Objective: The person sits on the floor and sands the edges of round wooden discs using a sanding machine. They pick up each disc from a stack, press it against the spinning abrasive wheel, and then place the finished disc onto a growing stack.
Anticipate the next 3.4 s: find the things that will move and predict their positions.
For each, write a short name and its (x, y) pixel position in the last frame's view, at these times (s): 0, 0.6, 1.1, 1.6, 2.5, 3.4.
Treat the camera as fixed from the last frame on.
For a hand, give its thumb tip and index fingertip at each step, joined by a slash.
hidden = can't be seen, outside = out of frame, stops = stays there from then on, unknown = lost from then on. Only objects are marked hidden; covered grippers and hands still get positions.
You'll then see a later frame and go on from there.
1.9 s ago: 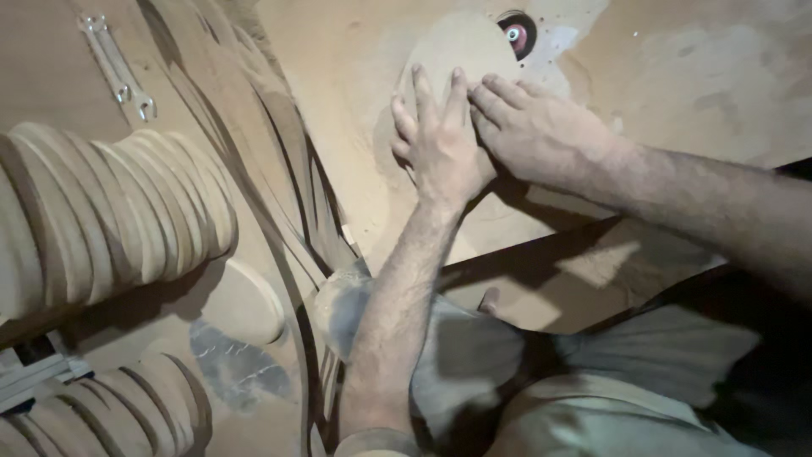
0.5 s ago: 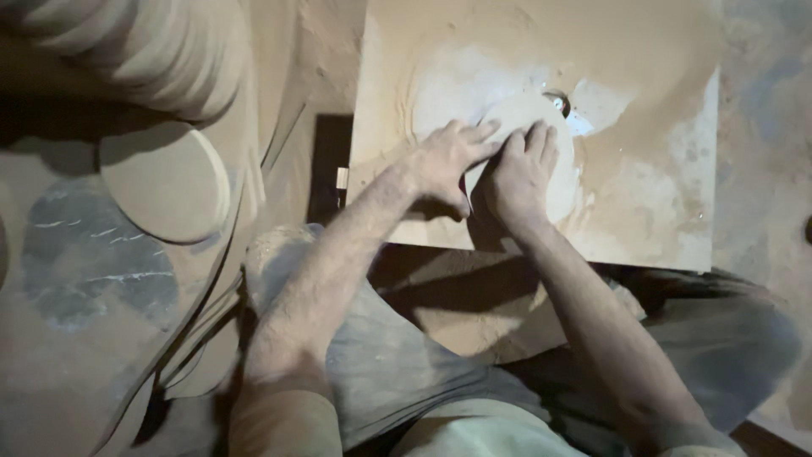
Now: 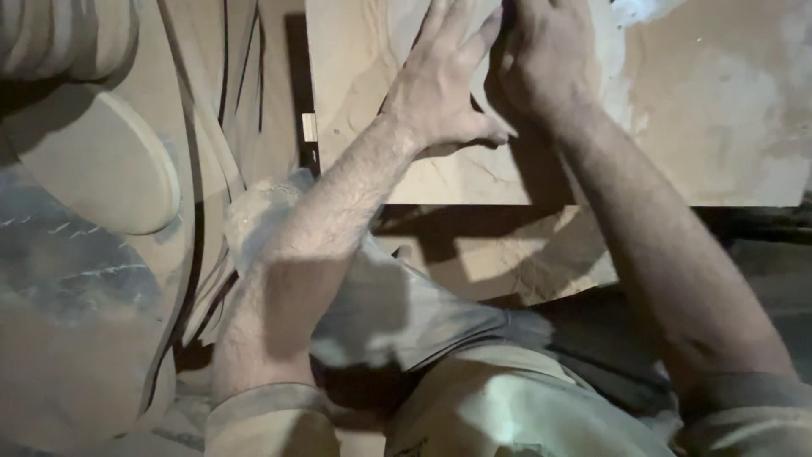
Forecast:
oval wooden disc: (520, 44) outside (533, 18) (539, 22) outside outside
left hand: (500, 140)/(491, 12) (508, 80)/outside (522, 120)/(505, 0) (495, 84)/outside (496, 73)/outside (517, 97)/(463, 21)
right hand: (521, 22)/(509, 5) outside (527, 10)/outside (520, 4)/outside outside outside

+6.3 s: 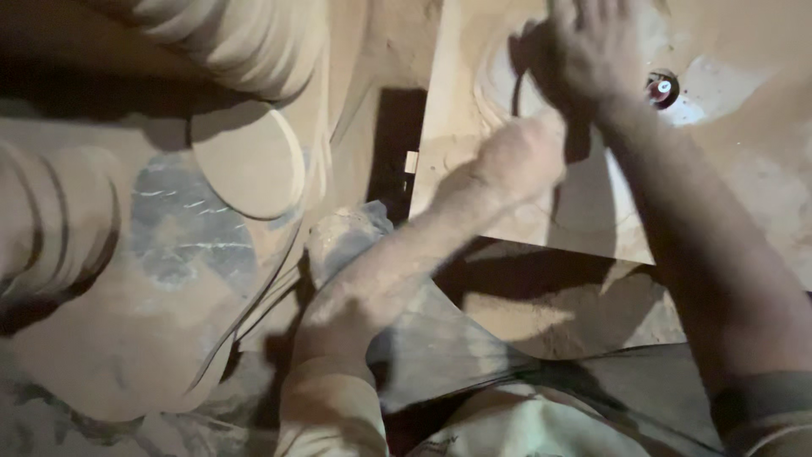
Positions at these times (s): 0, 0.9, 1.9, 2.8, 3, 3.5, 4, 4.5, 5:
oval wooden disc: (577, 76) (567, 193) (546, 184) (225, 165) (209, 158) (224, 151) stops
tall stack of wooden discs: (51, 235) (51, 235) (51, 235) (51, 235) (51, 235) (51, 235) (45, 221) (71, 224) (86, 219)
left hand: (538, 144)/(539, 128) (536, 203)/(506, 146) (451, 164)/(472, 143) (186, 190)/(184, 187) (202, 192)/(170, 187) (105, 264)/(62, 298) (45, 283)/(31, 281) (44, 295)/(45, 288) (105, 298)/(116, 284)
right hand: (526, 100)/(542, 6) (557, 262)/(560, 208) (645, 210)/(625, 237) (564, 244)/(554, 226) (567, 245)/(559, 222) (546, 252)/(543, 224) (527, 254)/(527, 227) (548, 250)/(546, 229) (548, 252)/(545, 234)

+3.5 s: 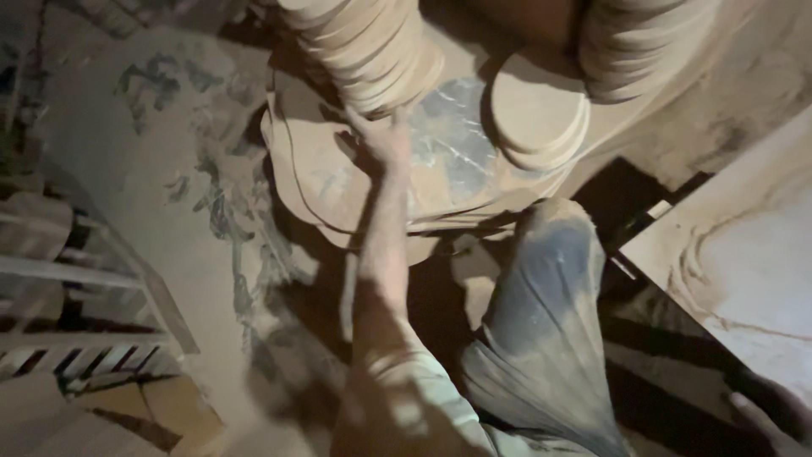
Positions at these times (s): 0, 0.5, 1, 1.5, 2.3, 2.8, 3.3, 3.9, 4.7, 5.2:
tall stack of wooden discs: (368, 44) (363, 59) (371, 73) (389, 77) (420, 87) (430, 97) (432, 124) (417, 125) stops
oval wooden disc: outside outside outside outside outside outside outside (408, 57) outside outside
left hand: (394, 109)/(351, 107) (335, 92)/(319, 86) (326, 98)/(320, 97) (355, 131)/(357, 130) (342, 89)/(338, 78) (347, 97)/(349, 85) (365, 142)/(371, 131) (365, 170)/(365, 166) outside outside
right hand: (720, 380)/(728, 358) (687, 371)/(700, 351) (687, 390)/(694, 373) (684, 391)/(689, 376) (465, 85)/(457, 91) (452, 84)/(433, 90) (473, 120)/(469, 116) (449, 78)/(464, 45) outside outside/(791, 324)

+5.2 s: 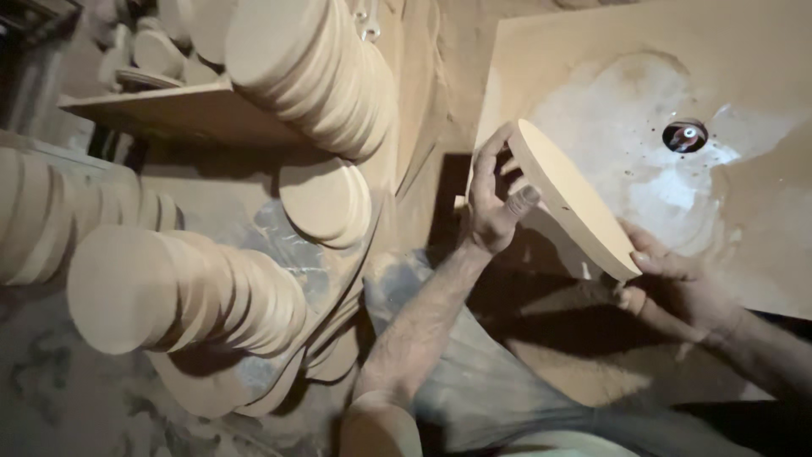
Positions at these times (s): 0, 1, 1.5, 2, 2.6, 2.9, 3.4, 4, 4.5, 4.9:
oval wooden disc: (575, 201) (598, 217) (612, 208) (618, 204) (618, 194) (615, 176) (609, 165) (610, 163) (606, 147) (613, 153)
left hand: (533, 194)/(505, 131) (546, 263)/(582, 173) (553, 260)/(607, 157) (567, 250)/(615, 152) (569, 247)/(605, 143) (580, 241)/(591, 131) (593, 236)/(569, 132) (594, 235)/(576, 136) (598, 224)/(584, 126) (565, 211)/(600, 118)
right hand: (640, 260)/(602, 225) (625, 269)/(649, 237) (612, 293)/(646, 229) (614, 294)/(649, 228) (639, 271)/(654, 212) (661, 255)/(637, 192) (672, 216)/(639, 181) (640, 232)/(637, 184) (641, 229)/(638, 182) (629, 218)/(627, 168)

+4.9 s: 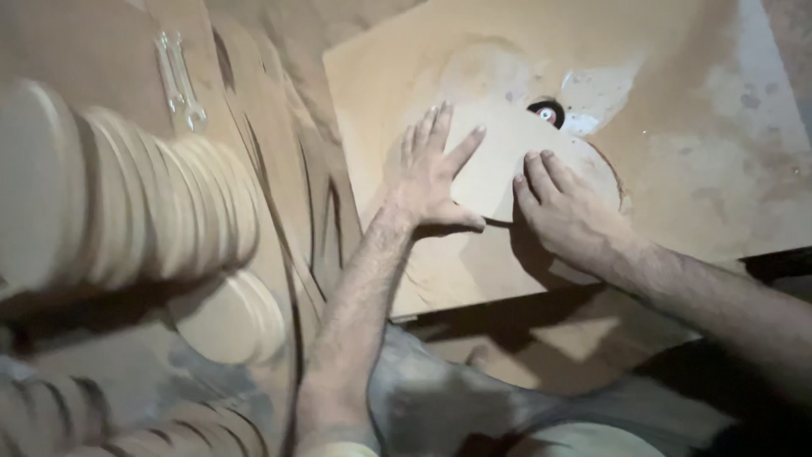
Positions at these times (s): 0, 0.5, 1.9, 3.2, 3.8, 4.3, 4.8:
oval wooden disc: (505, 165) (523, 173) (483, 162) (497, 188) (487, 172) (479, 179) (482, 182)
left hand: (485, 228)/(483, 127) (487, 229)/(488, 137) (493, 206)/(443, 157) (507, 247)/(493, 184) (496, 206)/(482, 164) (492, 210)/(479, 165) (451, 261)/(485, 173)
right hand: (545, 219)/(525, 171) (547, 226)/(523, 174) (506, 224)/(493, 186) (523, 256)/(507, 206) (531, 261)/(512, 211) (518, 254)/(511, 215) (533, 252)/(514, 193)

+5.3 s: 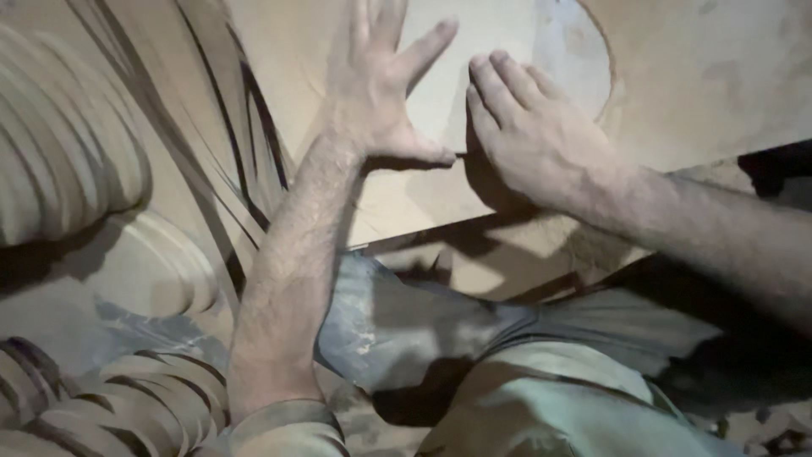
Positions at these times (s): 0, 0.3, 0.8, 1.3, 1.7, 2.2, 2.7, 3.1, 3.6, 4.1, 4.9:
oval wooden disc: (463, 70) (472, 73) (465, 64) (466, 41) (465, 63) (481, 58) (474, 62) (478, 58) (471, 59) (462, 58) (466, 77)
left hand: (447, 156)/(452, 26) (467, 105)/(457, 7) (462, 87)/(443, 2) (464, 110)/(439, 33) (470, 108)/(434, 31) (443, 140)/outside (475, 137)/(451, 5) (481, 125)/(441, 25) (473, 110)/(429, 36) (474, 98)/(417, 32) (471, 181)/(450, 47)
right hand: (499, 140)/(478, 80) (492, 142)/(472, 85) (481, 140)/(465, 82) (493, 164)/(472, 105) (499, 161)/(479, 104) (504, 153)/(488, 93) (508, 151)/(504, 79) (508, 153)/(502, 82) (500, 144)/(491, 80) (495, 136)/(480, 72) (503, 148)/(487, 87)

